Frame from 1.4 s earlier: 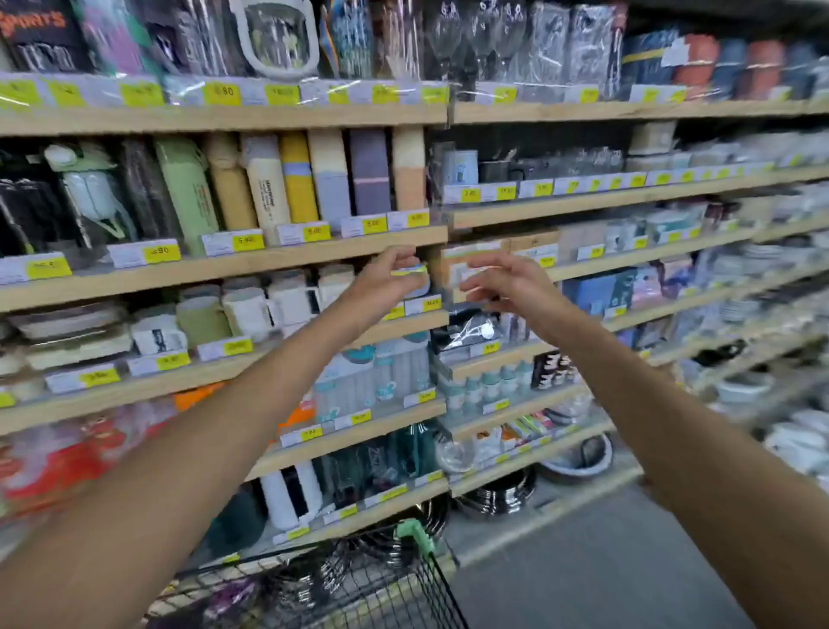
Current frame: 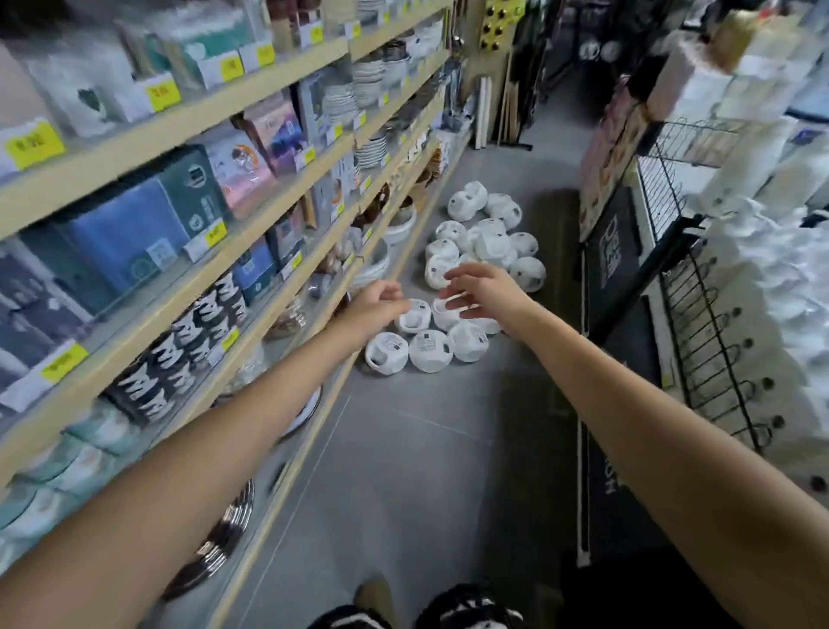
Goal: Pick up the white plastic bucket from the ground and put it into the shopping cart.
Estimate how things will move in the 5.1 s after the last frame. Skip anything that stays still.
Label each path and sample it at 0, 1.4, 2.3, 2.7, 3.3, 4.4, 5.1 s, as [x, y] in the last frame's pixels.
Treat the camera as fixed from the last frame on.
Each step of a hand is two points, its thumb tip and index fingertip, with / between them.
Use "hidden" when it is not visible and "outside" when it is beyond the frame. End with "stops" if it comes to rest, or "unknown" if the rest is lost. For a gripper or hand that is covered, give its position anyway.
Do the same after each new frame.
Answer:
white plastic bucket: [468, 341] [468, 341] [468, 341] [467, 342] [470, 340] [438, 206] [386, 287]
left hand: [409, 301]/[402, 285] [469, 221]/[467, 225] [474, 325]/[451, 324] [469, 329]/[448, 327] [472, 322]/[454, 325] [439, 187]/[407, 189] [399, 249]/[344, 293]
right hand: [453, 283]/[443, 277] [489, 225]/[483, 224] [481, 324]/[487, 326] [474, 329]/[477, 334] [474, 327]/[476, 333] [443, 189]/[441, 192] [377, 254]/[350, 255]

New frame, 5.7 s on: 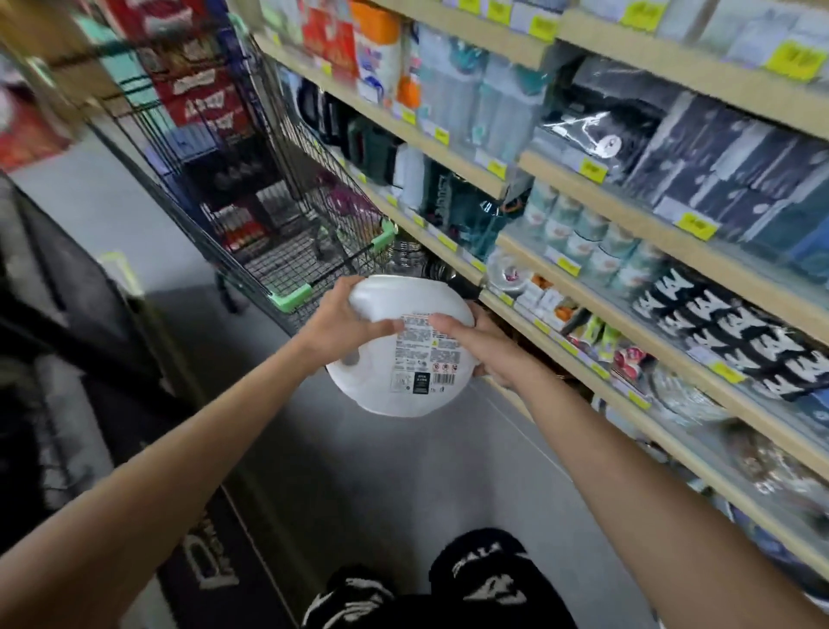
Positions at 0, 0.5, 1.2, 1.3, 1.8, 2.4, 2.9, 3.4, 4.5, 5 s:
white plastic bucket: [404, 346] [317, 215] [269, 154] [267, 155] [285, 169] [293, 178] [285, 160] [280, 136] hidden hidden
left hand: [404, 322]/[368, 279] [315, 206]/[291, 189] [274, 160]/[267, 150] [273, 167]/[271, 149] [280, 199]/[293, 168] [287, 210]/[301, 181] [297, 186]/[303, 168] [361, 159]/[376, 147] [695, 515]/[744, 504] outside
right hand: [429, 314]/[444, 303] [328, 193]/[350, 200] [281, 156]/[308, 163] [281, 167]/[303, 168] [292, 206]/[321, 188] [292, 215]/[326, 197] [305, 193]/[331, 186] [365, 184]/[379, 176] [727, 596]/[741, 594] outside

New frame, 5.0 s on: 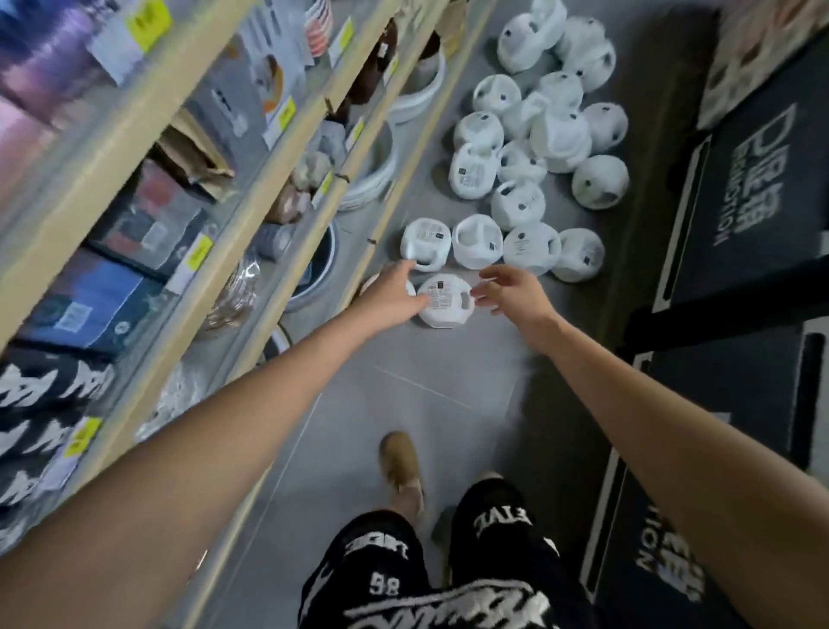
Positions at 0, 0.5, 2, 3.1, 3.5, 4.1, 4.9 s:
white plastic bucket: [446, 301] [446, 301] [459, 299] [458, 284] [445, 232] [367, 334] outside
left hand: [431, 295]/[414, 262] [470, 221]/[454, 212] [452, 301]/[436, 287] [452, 284]/[436, 275] [441, 232]/[412, 223] [346, 331]/[258, 345] outside
right hand: [485, 290]/[479, 278] [513, 221]/[508, 220] [456, 295]/[474, 285] [459, 279]/[471, 269] [448, 231]/[460, 210] [353, 321]/[321, 246] outside

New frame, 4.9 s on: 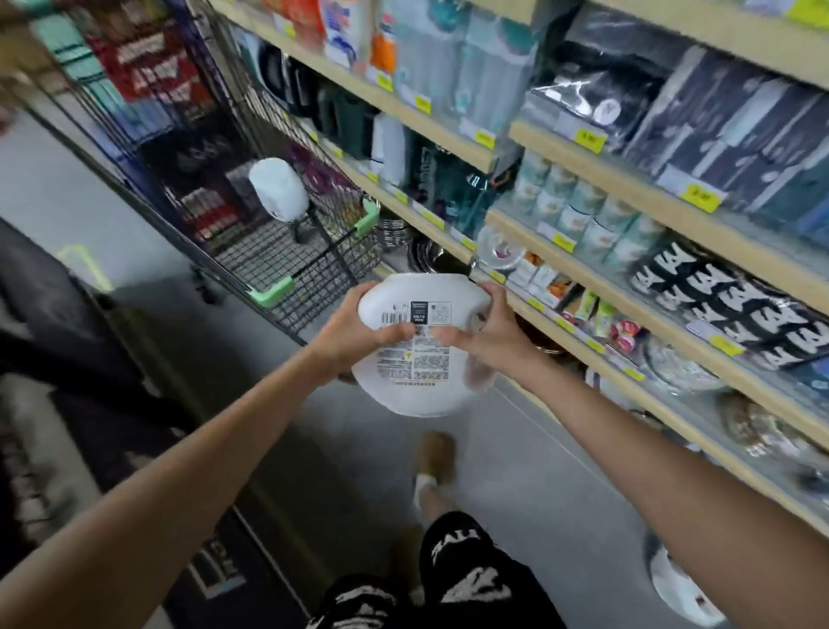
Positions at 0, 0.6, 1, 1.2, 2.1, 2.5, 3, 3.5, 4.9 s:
white plastic bucket: [421, 344] [245, 196] [229, 158] [226, 140] [297, 176] [299, 184] [293, 174] [287, 162] hidden
left hand: [418, 331]/[384, 292] [239, 193]/[221, 173] [234, 162]/[235, 140] [236, 158]/[250, 137] [289, 215]/[310, 180] [294, 223]/[311, 187] [295, 201]/[304, 182] [346, 198]/[364, 187] outside
right hand: [430, 333]/[471, 286] [257, 188]/[289, 168] [261, 171]/[289, 149] [247, 161]/[286, 150] [295, 222]/[327, 192] [298, 223]/[327, 198] [307, 216]/[330, 200] [367, 214]/[380, 212] outside

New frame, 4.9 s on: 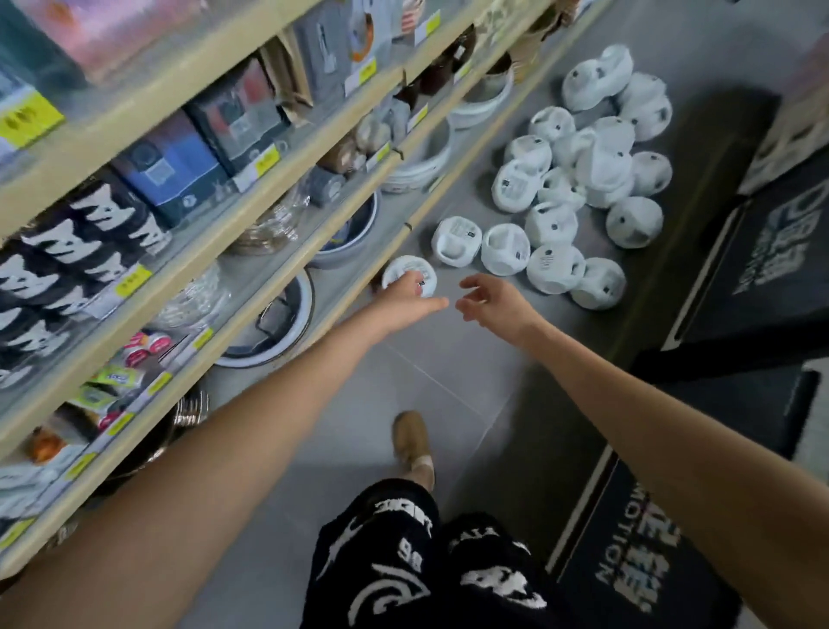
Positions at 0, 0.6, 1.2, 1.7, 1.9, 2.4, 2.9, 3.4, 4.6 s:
white plastic bucket: [408, 275] [408, 275] [408, 275] [408, 275] [408, 275] [412, 280] [430, 259] [431, 224] outside
left hand: [461, 298]/[430, 280] [442, 213]/[425, 219] [438, 219]/[415, 224] [417, 275]/[393, 283] [410, 278]/[381, 286] [407, 279]/[382, 286] [425, 255]/[393, 265] [422, 218]/[377, 241] outside
right hand: [460, 302]/[461, 289] [470, 221]/[469, 218] [468, 203]/[466, 202] [428, 268]/[433, 264] [418, 276]/[427, 269] [414, 270]/[417, 267] [431, 248]/[434, 244] [428, 207]/[426, 200] outside

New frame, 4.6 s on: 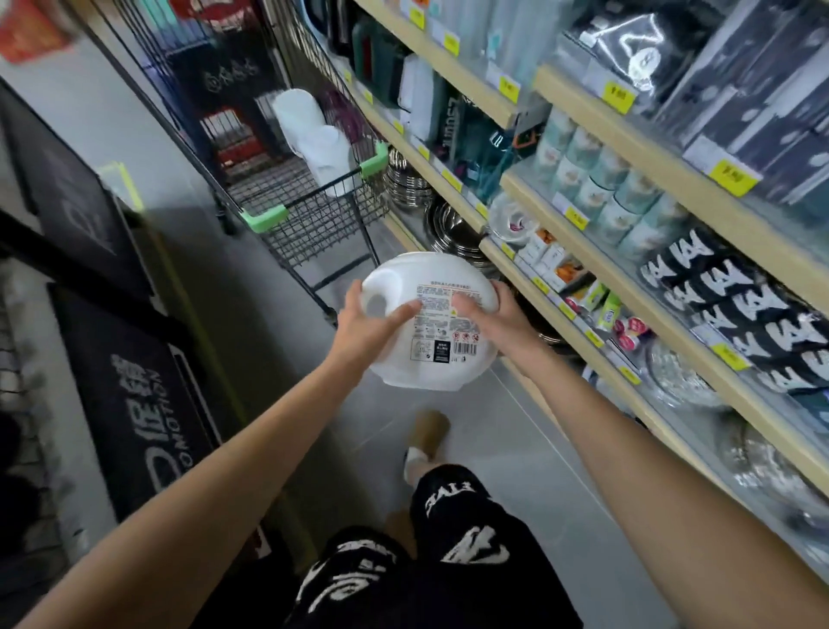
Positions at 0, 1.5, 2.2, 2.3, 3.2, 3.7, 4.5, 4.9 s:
white plastic bucket: [430, 322] [292, 124] [324, 171] [325, 176] [328, 175] [328, 175] hidden hidden
left hand: [422, 300]/[369, 278] [284, 142]/[273, 120] [319, 191]/[308, 174] [320, 194]/[309, 179] [331, 148]/[331, 142] [472, 192]/[483, 173] [795, 586]/[816, 556] outside
right hand: [447, 297]/[471, 283] [309, 145]/[311, 104] [339, 189]/[333, 155] [343, 193]/[335, 157] [347, 134]/[366, 132] [490, 226]/[503, 219] outside outside

